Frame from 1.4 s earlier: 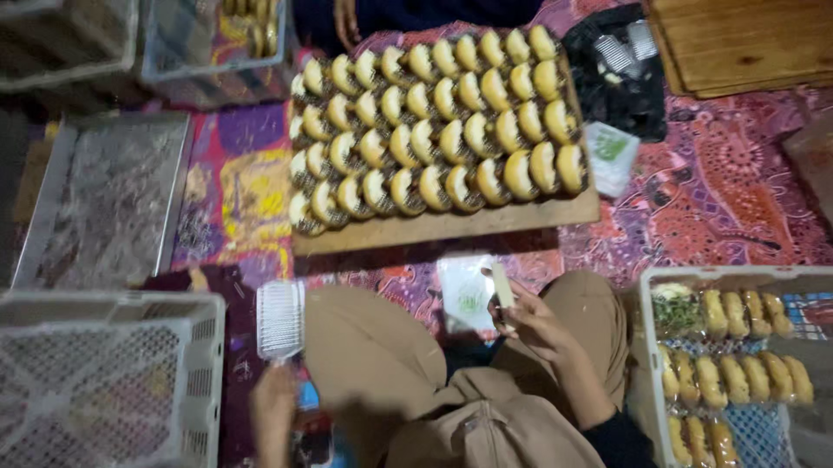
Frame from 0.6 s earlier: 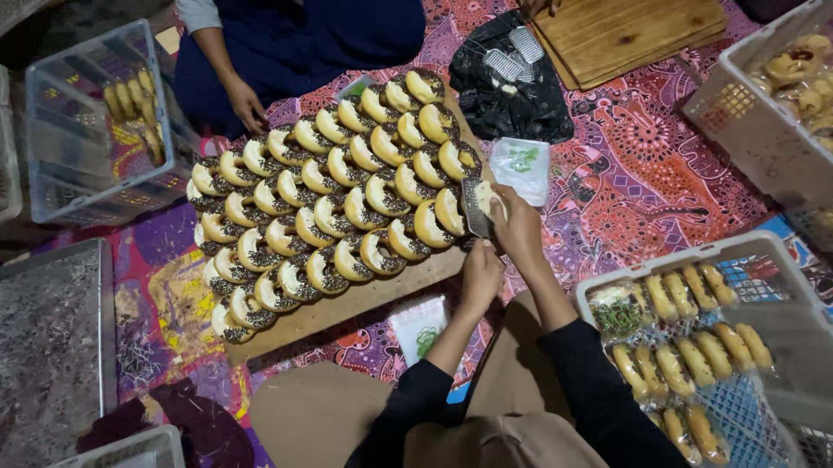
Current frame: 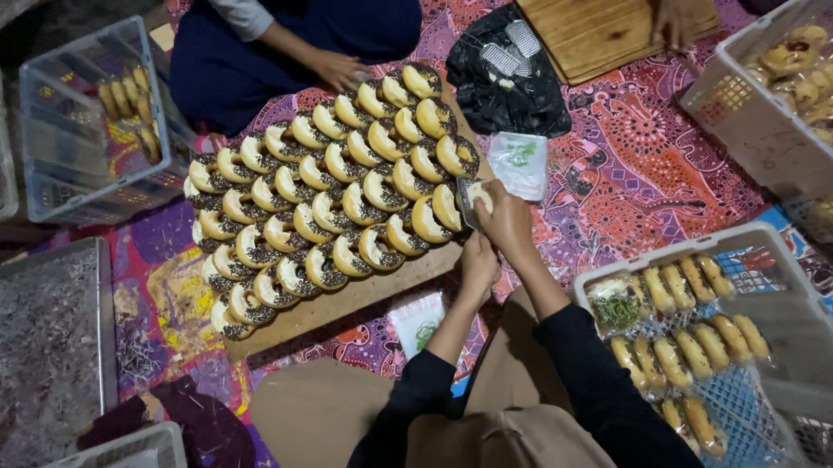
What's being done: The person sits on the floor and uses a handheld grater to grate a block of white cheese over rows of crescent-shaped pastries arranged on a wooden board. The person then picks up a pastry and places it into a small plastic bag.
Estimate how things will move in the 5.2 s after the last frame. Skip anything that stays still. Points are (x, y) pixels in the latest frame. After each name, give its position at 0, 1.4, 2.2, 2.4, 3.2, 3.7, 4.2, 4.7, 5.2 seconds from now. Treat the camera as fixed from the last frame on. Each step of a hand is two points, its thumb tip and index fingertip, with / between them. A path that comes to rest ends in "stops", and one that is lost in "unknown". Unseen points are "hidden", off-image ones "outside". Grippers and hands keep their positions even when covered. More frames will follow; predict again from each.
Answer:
metal handheld grater: (469, 204) (441, 218) (431, 292) (419, 305) (417, 254) (421, 233) (424, 236) (405, 284) (393, 245)
block of white cheese: (480, 198) (456, 214) (464, 199) (503, 220) (471, 234) (435, 225) (430, 227) (423, 225) (393, 237)
left hand: (484, 232)/(497, 237) (452, 249)/(463, 260) (436, 328)/(445, 339) (424, 342)/(434, 355) (425, 290)/(436, 305) (439, 266)/(448, 277) (444, 267)/(451, 262) (421, 318)/(433, 330) (411, 270)/(419, 276)
right hand: (477, 198)/(487, 186) (451, 215)/(459, 198) (464, 196)/(469, 181) (509, 206)/(502, 204) (473, 234)/(484, 226) (433, 228)/(443, 204) (427, 230)/(437, 212) (421, 224)/(434, 208) (389, 235)/(400, 218)

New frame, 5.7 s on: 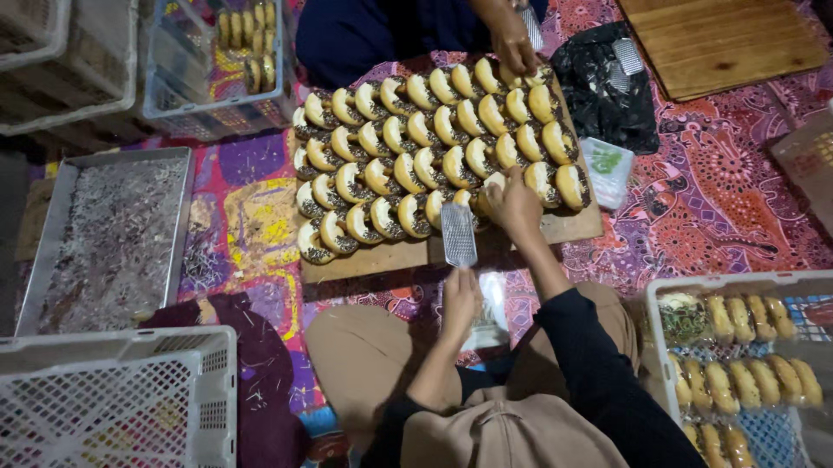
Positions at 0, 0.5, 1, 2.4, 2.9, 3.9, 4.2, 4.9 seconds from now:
metal handheld grater: (458, 234) (458, 216) (432, 221) (404, 276) (374, 225) (351, 232) (351, 283) (333, 268)
block of white cheese: (493, 186) (466, 202) (454, 197) (404, 212) (376, 215) (348, 218) (349, 220) (332, 220)
left hand: (466, 266)/(475, 283) (472, 251)/(479, 260) (443, 254)/(453, 267) (411, 301)/(422, 314) (388, 257)/(395, 256) (367, 266)/(377, 263) (360, 313)/(369, 326) (340, 295)/(350, 311)
right hand: (489, 186)/(507, 172) (465, 201)/(477, 187) (450, 199)/(465, 187) (402, 206)/(416, 194) (375, 217)/(390, 203) (348, 221)/(360, 208) (349, 217)/(364, 204) (332, 215)/(343, 205)

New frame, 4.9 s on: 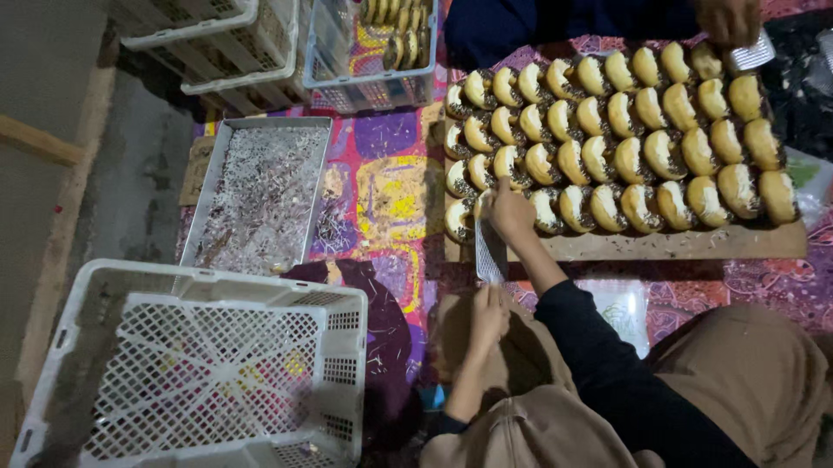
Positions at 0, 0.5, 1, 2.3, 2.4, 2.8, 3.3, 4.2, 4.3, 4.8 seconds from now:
metal handheld grater: (488, 251) (441, 227) (444, 246) (823, 138) (811, 138) (809, 148) (777, 147) (735, 156) (736, 155) (730, 163)
block of white cheese: (487, 202) (454, 212) (454, 213) outside outside (811, 136) (813, 130) (822, 138) (822, 139) (746, 147)
left hand: (492, 280)/(501, 297) (454, 256)/(465, 263) (455, 275)/(464, 285) (820, 176)/(827, 190) (816, 177)/(823, 187) (816, 191)/(820, 196) (777, 180)/(780, 196) (735, 190)/(741, 209) (736, 188)/(740, 206) (741, 200)/(747, 213)
right hand: (488, 197)/(500, 187) (457, 218)/(467, 203) (456, 214)/(466, 201) outside outside (818, 132)/outside (816, 124)/(828, 118) outside (829, 132)/outside (750, 143)/(759, 137)

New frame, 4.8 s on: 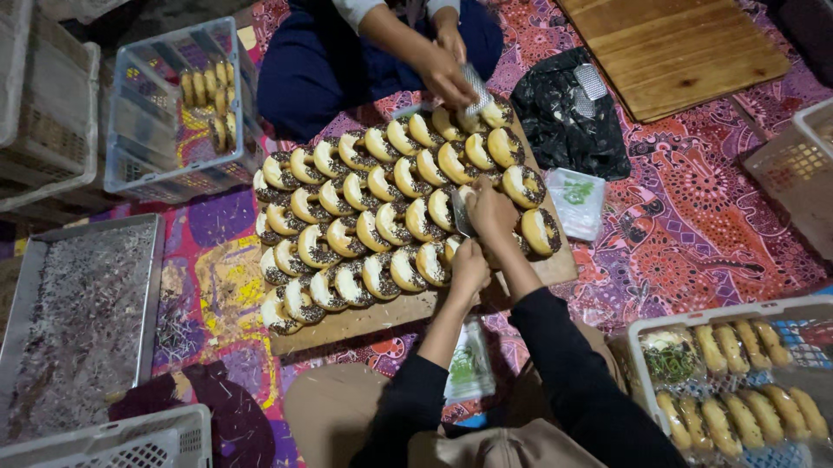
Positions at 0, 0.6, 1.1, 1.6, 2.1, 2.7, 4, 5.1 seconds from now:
metal handheld grater: (461, 213) (435, 213) (412, 235) (410, 255) (378, 234) (353, 236) (300, 278) (276, 269)
block of white cheese: (470, 198) (439, 203) (433, 199) (414, 212) (384, 223) (364, 222) (325, 227) hidden
left hand: (477, 243)/(483, 254) (448, 241)/(455, 247) (423, 265)/(433, 279) (417, 279)/(424, 294) (393, 261)/(401, 267) (367, 262)/(375, 270) (319, 304)/(325, 315) (298, 289)/(304, 294)
right hand: (470, 194)/(478, 187) (441, 201)/(448, 194) (430, 196)/(440, 190) (413, 205)/(419, 199) (382, 216)/(390, 210) (362, 219)/(372, 212) (319, 225)/(334, 220) (278, 247)/(290, 236)

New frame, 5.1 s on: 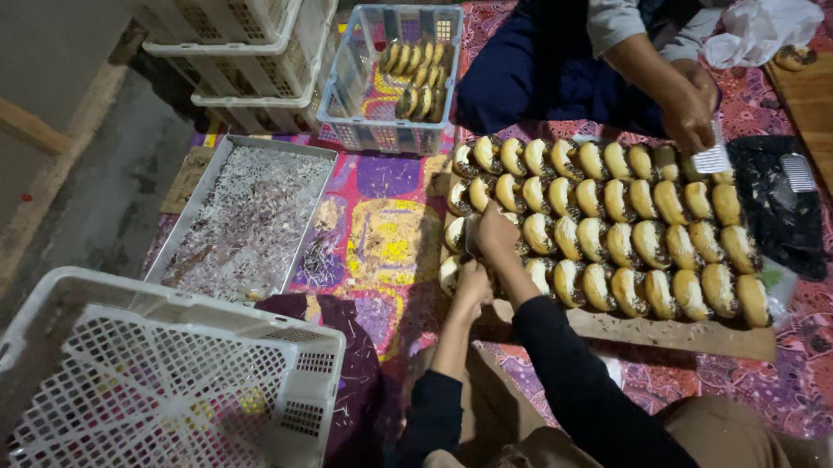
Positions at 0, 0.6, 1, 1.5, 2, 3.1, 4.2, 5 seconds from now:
metal handheld grater: (471, 234) (450, 227) (427, 253) (300, 272) (459, 246) (784, 220) (755, 212) (725, 200)
block of white cheese: hidden hidden hidden (652, 271) (831, 369) outside (742, 202) (772, 186)
left hand: (483, 260)/(489, 268) (456, 258)/(462, 256) (432, 285)/(436, 294) (304, 326)/(309, 345) (460, 266)/(463, 272) (770, 254)/(774, 273) (756, 245)/(762, 259) (718, 225)/(725, 240)
right hand: (479, 215)/(491, 209) (457, 223)/(470, 211) (456, 207)/(471, 200) (649, 275)/(650, 262) outside outside (745, 197)/(757, 185) (774, 188)/(778, 185)

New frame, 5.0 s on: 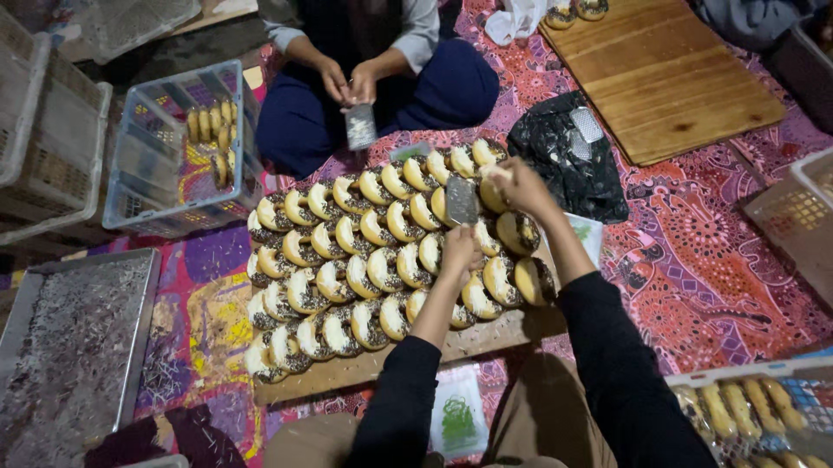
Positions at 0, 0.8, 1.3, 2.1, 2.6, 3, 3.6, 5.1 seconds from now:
metal handheld grater: (461, 200) (459, 221) (407, 220) (410, 328) (403, 335) (428, 235) (441, 213) (414, 216)
block of white cheese: (495, 174) (472, 189) (475, 219) (512, 334) (514, 348) (498, 233) (446, 198) (421, 206)
left hand: (465, 224)/(474, 236) (465, 248)/(470, 258) (436, 249)/(440, 255) (454, 370)/(439, 370) (438, 377)/(434, 384) (438, 268)/(448, 272) (449, 241)/(457, 248) (425, 247)/(431, 253)
right hand: (493, 178)/(502, 170) (475, 193)/(485, 184) (477, 225)/(475, 212) (515, 345)/(522, 332) (531, 348)/(509, 331) (492, 238)/(495, 226) (446, 208)/(437, 193) (424, 212)/(423, 199)

